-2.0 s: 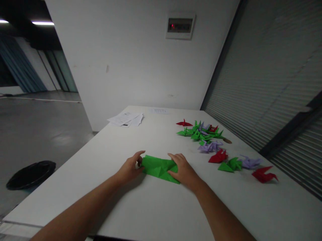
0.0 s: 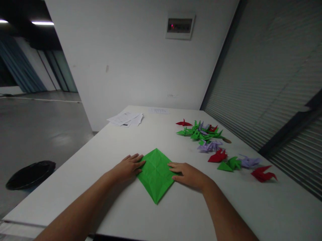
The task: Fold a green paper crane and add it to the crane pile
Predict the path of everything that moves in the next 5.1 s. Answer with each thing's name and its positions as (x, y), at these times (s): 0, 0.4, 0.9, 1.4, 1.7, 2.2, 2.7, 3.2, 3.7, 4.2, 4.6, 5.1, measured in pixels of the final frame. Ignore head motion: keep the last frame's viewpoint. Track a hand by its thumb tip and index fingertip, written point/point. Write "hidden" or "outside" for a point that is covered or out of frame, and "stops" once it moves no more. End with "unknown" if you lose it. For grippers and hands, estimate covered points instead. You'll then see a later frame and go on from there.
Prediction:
green origami paper sheet: (156, 173) (156, 173) (157, 172) (156, 172) (156, 172) (156, 167) (156, 167) (157, 168) (157, 165) (158, 162) (157, 162) (156, 169)
left hand: (139, 170)/(146, 162) (140, 168)/(145, 160) (139, 168)/(140, 157) (135, 166)/(137, 165) (134, 162)/(136, 163) (139, 159)/(138, 153) (140, 167)/(142, 160) (137, 167)/(142, 158) (139, 163)/(141, 156) (140, 158)/(140, 156) stops
right hand: (172, 179)/(167, 170) (174, 177)/(170, 171) (171, 171)/(170, 160) (174, 170)/(173, 166) (175, 169)/(174, 170) (175, 166)/(174, 167) (170, 173)/(174, 175) (171, 167)/(172, 165) (170, 167)/(170, 162) (173, 159)/(172, 158) (173, 158)/(176, 164) (173, 158)/(175, 158)

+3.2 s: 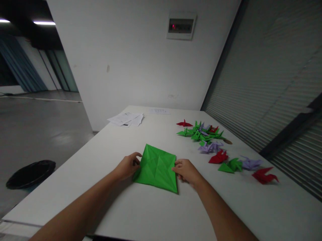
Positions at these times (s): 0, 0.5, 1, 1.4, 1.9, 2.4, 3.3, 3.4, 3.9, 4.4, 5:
green origami paper sheet: (157, 169) (157, 165) (158, 163) (158, 163) (157, 170) (158, 169) (158, 169) (158, 170) (157, 175) (157, 180) (161, 169)
left hand: (137, 167)/(143, 158) (140, 164)/(141, 157) (140, 158)/(140, 157) (139, 157)/(140, 157) (140, 157)/(141, 156) (139, 162)/(137, 158) (139, 167)/(142, 160) (139, 166)/(142, 160) (139, 168)/(144, 160) (143, 164)/(144, 158) (147, 171)/(147, 162)
right hand: (172, 168)/(173, 166) (171, 168)/(170, 163) (174, 160)/(172, 159) (174, 159)/(176, 165) (174, 159)/(176, 159) (175, 159)/(178, 156) (175, 170)/(171, 161) (173, 168)/(171, 161) (174, 167)/(170, 156) (170, 176)/(166, 165) (171, 168)/(169, 163)

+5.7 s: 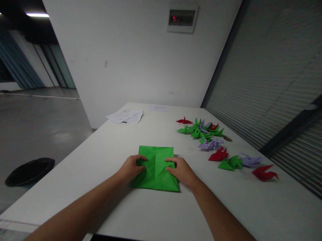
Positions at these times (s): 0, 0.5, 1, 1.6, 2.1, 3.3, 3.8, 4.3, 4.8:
left hand: (144, 168)/(146, 161) (143, 167)/(146, 159) (140, 164)/(141, 157) (140, 165)/(142, 161) (143, 161)/(141, 159) (151, 173)/(148, 173) (149, 175)/(150, 176) (152, 175)/(153, 177) (156, 175)/(155, 173)
right hand: (167, 168)/(164, 160) (166, 167)/(165, 160) (167, 165)/(171, 151) (165, 165)/(164, 162) (164, 172)/(162, 162) (160, 173)/(163, 174) (159, 174)/(164, 179) (157, 173)/(159, 177) (156, 171)/(159, 175)

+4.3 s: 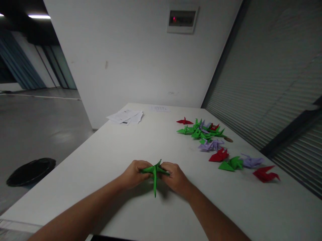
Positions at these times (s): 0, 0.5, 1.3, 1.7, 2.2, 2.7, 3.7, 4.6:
left hand: (153, 176)/(154, 177) (156, 175)/(155, 174) (154, 176)/(157, 170) (154, 172)/(153, 165) (150, 168)/(148, 158) (147, 167)/(147, 161) (159, 191)/(165, 179) (153, 195)/(163, 180)
right hand: (157, 174)/(160, 177) (157, 171)/(159, 175) (157, 170)/(165, 170) (158, 168)/(162, 162) (162, 165)/(166, 161) (164, 165)/(167, 162) (164, 167)/(159, 164) (162, 170)/(161, 159)

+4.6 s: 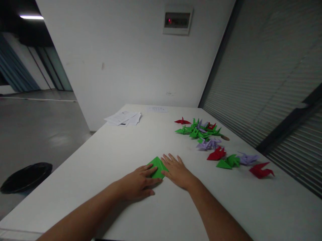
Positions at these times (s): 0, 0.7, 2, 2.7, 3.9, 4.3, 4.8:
left hand: (154, 195)/(163, 180) (154, 193)/(162, 180) (154, 193)/(162, 179) (151, 191)/(163, 185) (147, 172)/(151, 168) (150, 178)/(154, 175) (152, 183)/(157, 182)
right hand: (162, 171)/(160, 159) (167, 168)/(165, 165) (163, 174)/(154, 171) (163, 171)/(158, 161) stops

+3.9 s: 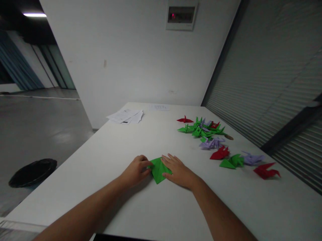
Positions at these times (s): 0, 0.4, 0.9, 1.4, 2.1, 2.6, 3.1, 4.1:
green origami paper sheet: (159, 170) (159, 170) (160, 170) (161, 169) (160, 171) (160, 170) (162, 171) (160, 163)
left hand: (149, 170)/(153, 166) (152, 176)/(156, 173) (154, 181)/(159, 180) (155, 184)/(163, 177) (154, 183)/(158, 182) (155, 188)/(158, 182) (155, 189)/(158, 184) (143, 166)/(148, 166)
right hand: (163, 175)/(160, 159) (163, 175)/(160, 159) (163, 175)/(160, 160) (164, 175)/(161, 158) (161, 180)/(155, 164) (164, 168)/(160, 160) (166, 160)/(165, 158) (155, 177)/(155, 181)

